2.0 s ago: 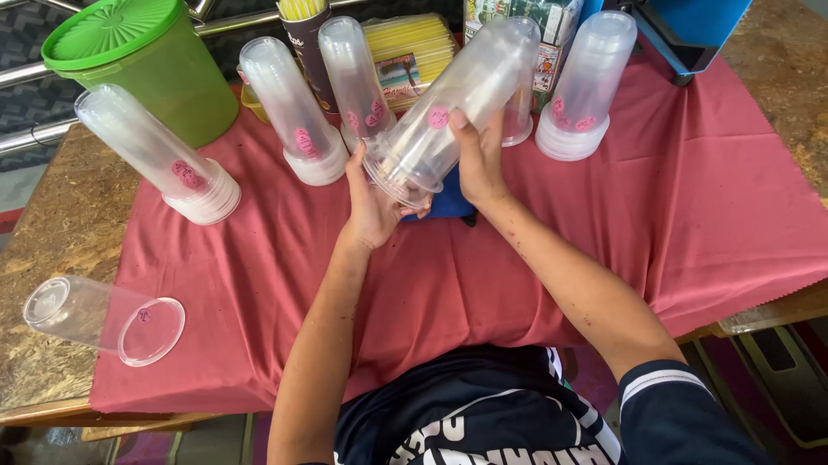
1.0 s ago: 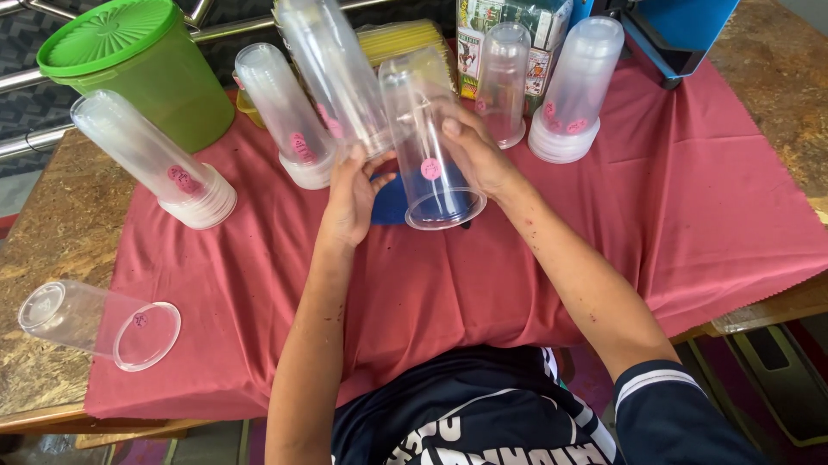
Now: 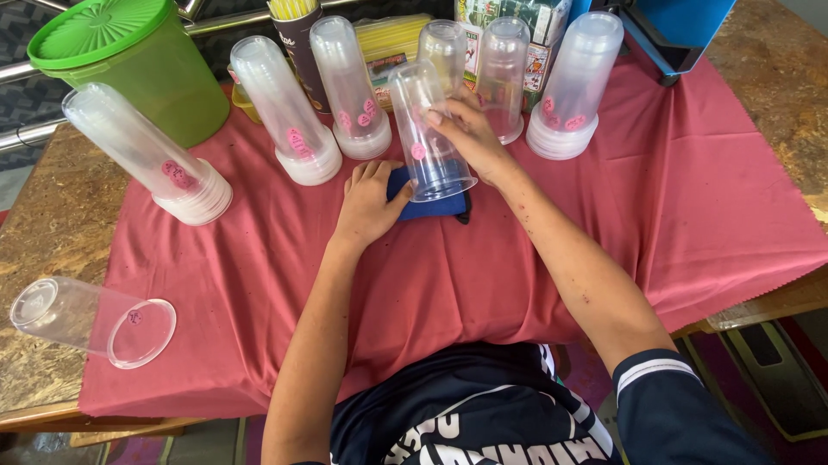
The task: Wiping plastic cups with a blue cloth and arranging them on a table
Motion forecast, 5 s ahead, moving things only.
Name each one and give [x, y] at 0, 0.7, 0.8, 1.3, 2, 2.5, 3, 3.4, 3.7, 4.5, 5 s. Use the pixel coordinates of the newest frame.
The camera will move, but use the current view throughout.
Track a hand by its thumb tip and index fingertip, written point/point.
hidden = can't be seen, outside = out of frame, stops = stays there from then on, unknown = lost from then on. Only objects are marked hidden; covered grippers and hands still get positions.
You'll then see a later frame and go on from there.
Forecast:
clear plastic cup with pink sticker: [428, 132] [430, 135] [429, 134] [422, 135] [417, 149] [345, 113] [344, 113] [345, 129] [334, 125] [339, 129] [340, 129]
blue cloth: [430, 196] [430, 196] [430, 196] [430, 196] [430, 196] [400, 198] [409, 148] [403, 121] [392, 122] [390, 132] [384, 131]
left hand: [413, 187]/[401, 168] [417, 196]/[410, 157] [416, 195]/[411, 157] [406, 161]/[414, 156] [420, 173]/[373, 114] [382, 156]/[325, 130] [363, 147]/[302, 117] [363, 163]/[315, 117] [346, 157]/[296, 119] [339, 164]/[306, 110] [337, 159]/[308, 110]
right hand: [430, 116]/[428, 112] [439, 99]/[431, 95] [439, 99]/[434, 94] [434, 109]/[429, 107] [420, 107]/[411, 111] [392, 231]/[382, 177] [407, 158]/[404, 128] [408, 143]/[409, 111] [407, 172]/[388, 113] [420, 154]/[404, 128] [428, 147]/[391, 130]

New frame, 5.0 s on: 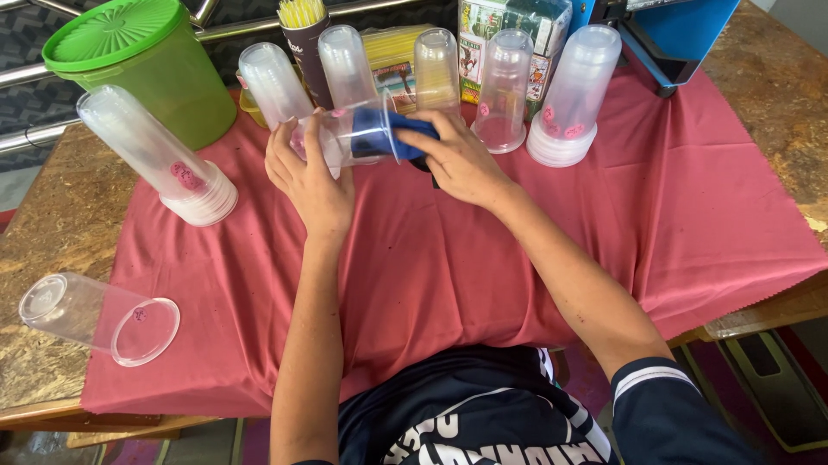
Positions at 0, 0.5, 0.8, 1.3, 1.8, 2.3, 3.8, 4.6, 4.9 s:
blue cloth: [392, 136] [392, 140] [388, 129] [392, 123] [387, 133] [373, 135] [357, 136] [358, 138] [356, 146]
left hand: [343, 163]/[316, 115] [342, 165]/[315, 117] [334, 158]/[290, 118] [344, 156]/[308, 118] [357, 166]/[329, 116] [351, 162]/[315, 116] [300, 138]/[298, 144] [290, 130]/[305, 142] [282, 133]/[297, 141]
right hand: [433, 153]/[397, 135] [419, 164]/[411, 117] [402, 166]/[404, 98] [423, 129]/[419, 113] [417, 142]/[417, 109] [412, 143]/[401, 119] [407, 148]/[391, 138] [416, 140]/[403, 126] [409, 146]/[396, 137]

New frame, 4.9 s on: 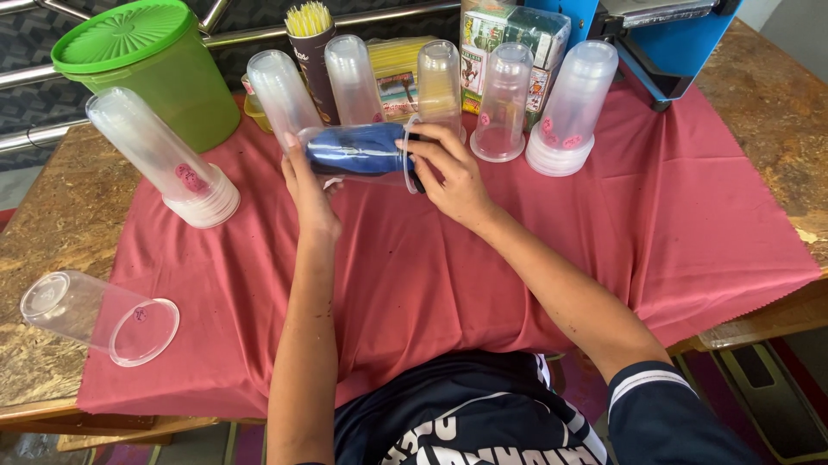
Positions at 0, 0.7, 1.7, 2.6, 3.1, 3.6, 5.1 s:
clear plastic cup with pink sticker: [357, 154] [356, 151] [310, 143] [313, 142] [333, 148] [293, 129] [378, 115]
blue cloth: [362, 150] [365, 149] [389, 129] [391, 137] [416, 170] [412, 200] [414, 219]
left hand: [289, 137]/[302, 144] [282, 135]/[337, 142] [226, 154]/[274, 166] [227, 154]/[278, 165] [254, 148]/[302, 161] [215, 165]/[272, 155] [420, 181]/[410, 170]
right hand: [413, 151]/[400, 142] [420, 144]/[407, 135] [446, 125]/[442, 112] [416, 134]/[403, 140] [408, 150]/[397, 168] [403, 182]/[400, 183] [414, 139]/[407, 110]

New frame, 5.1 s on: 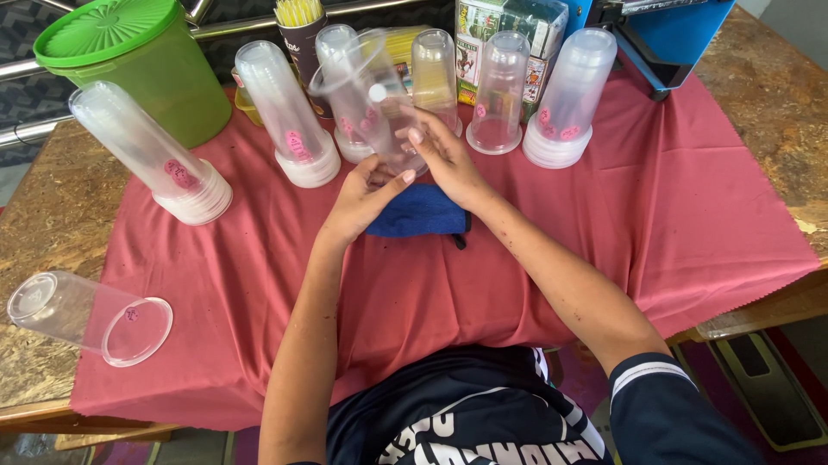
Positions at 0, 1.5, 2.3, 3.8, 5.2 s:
clear plastic cup with pink sticker: [371, 106] [327, 137] [328, 136] [373, 153] [359, 145]
blue cloth: [419, 213] [419, 213] [398, 206] [416, 133] [386, 166]
left hand: [415, 174]/[405, 162] [336, 138]/[331, 134] [339, 141]/[331, 135] [379, 150]/[380, 139] [363, 136]/[353, 128]
right hand: [409, 131]/[402, 101] [375, 238]/[355, 157] [398, 238]/[394, 185] [414, 151]/[421, 97] [396, 183]/[376, 139]

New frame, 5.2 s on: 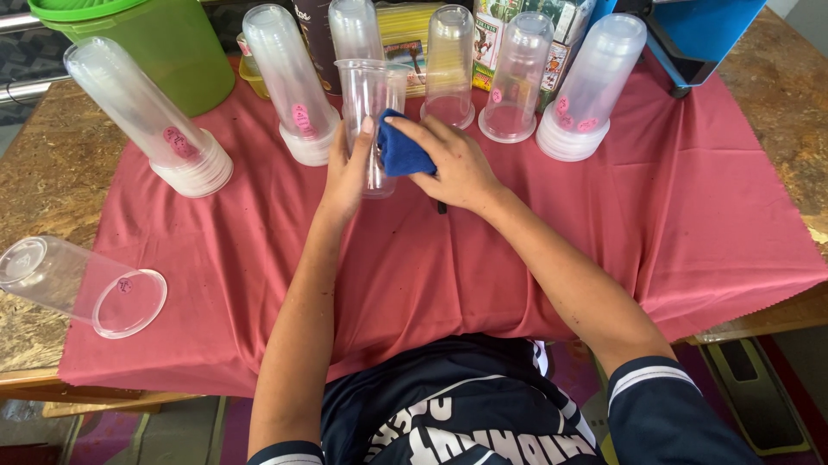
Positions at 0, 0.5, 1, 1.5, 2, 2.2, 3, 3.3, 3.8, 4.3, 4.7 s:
clear plastic cup with pink sticker: [371, 125] [383, 131] [347, 115] [354, 120] [377, 126] [376, 125] [362, 114] [379, 120] [350, 116] [352, 117] [381, 125]
blue cloth: [405, 149] [426, 119] [392, 178] [400, 163] [422, 119] [421, 118] [395, 172] [418, 124] [392, 162] [391, 166] [430, 113]
left hand: [377, 117]/[365, 108] [355, 126]/[377, 132] [316, 118]/[335, 101] [325, 117]/[342, 110] [347, 122]/[367, 115] [349, 123]/[362, 107] [340, 108]/[343, 96] [359, 116]/[356, 100] [328, 113]/[330, 87] [315, 112]/[338, 88] [377, 118]/[377, 110]
right hand: [407, 168]/[390, 120] [424, 136]/[429, 84] [397, 201]/[369, 150] [408, 185]/[382, 139] [425, 138]/[421, 83] [425, 137]/[424, 82] [409, 191]/[375, 146] [418, 148]/[411, 90] [399, 187]/[375, 134] [407, 187]/[374, 138] [424, 133]/[426, 74]

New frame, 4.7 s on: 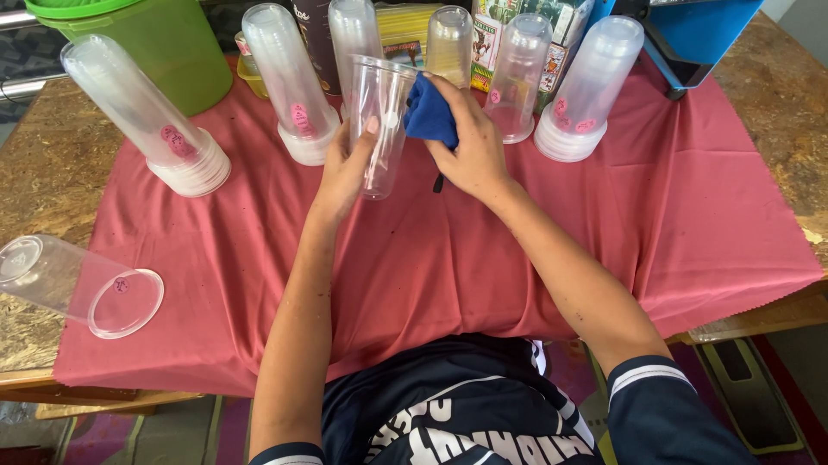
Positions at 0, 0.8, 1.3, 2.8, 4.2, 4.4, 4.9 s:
clear plastic cup with pink sticker: [380, 125] [347, 116] [376, 130] [382, 127] [379, 135] [364, 128] [351, 126]
blue cloth: [430, 114] [392, 171] [422, 123] [428, 116] [429, 120] [410, 145] [399, 167]
left hand: [377, 119]/[376, 111] [321, 102]/[331, 92] [357, 115]/[368, 110] [366, 123]/[356, 107] [385, 124]/[378, 118] [340, 103]/[362, 102] [319, 109]/[337, 101]
right hand: [423, 134]/[425, 75] [400, 195]/[374, 145] [416, 143]/[416, 85] [426, 135]/[429, 80] [423, 140]/[420, 79] [413, 169]/[396, 114] [405, 188]/[381, 140]

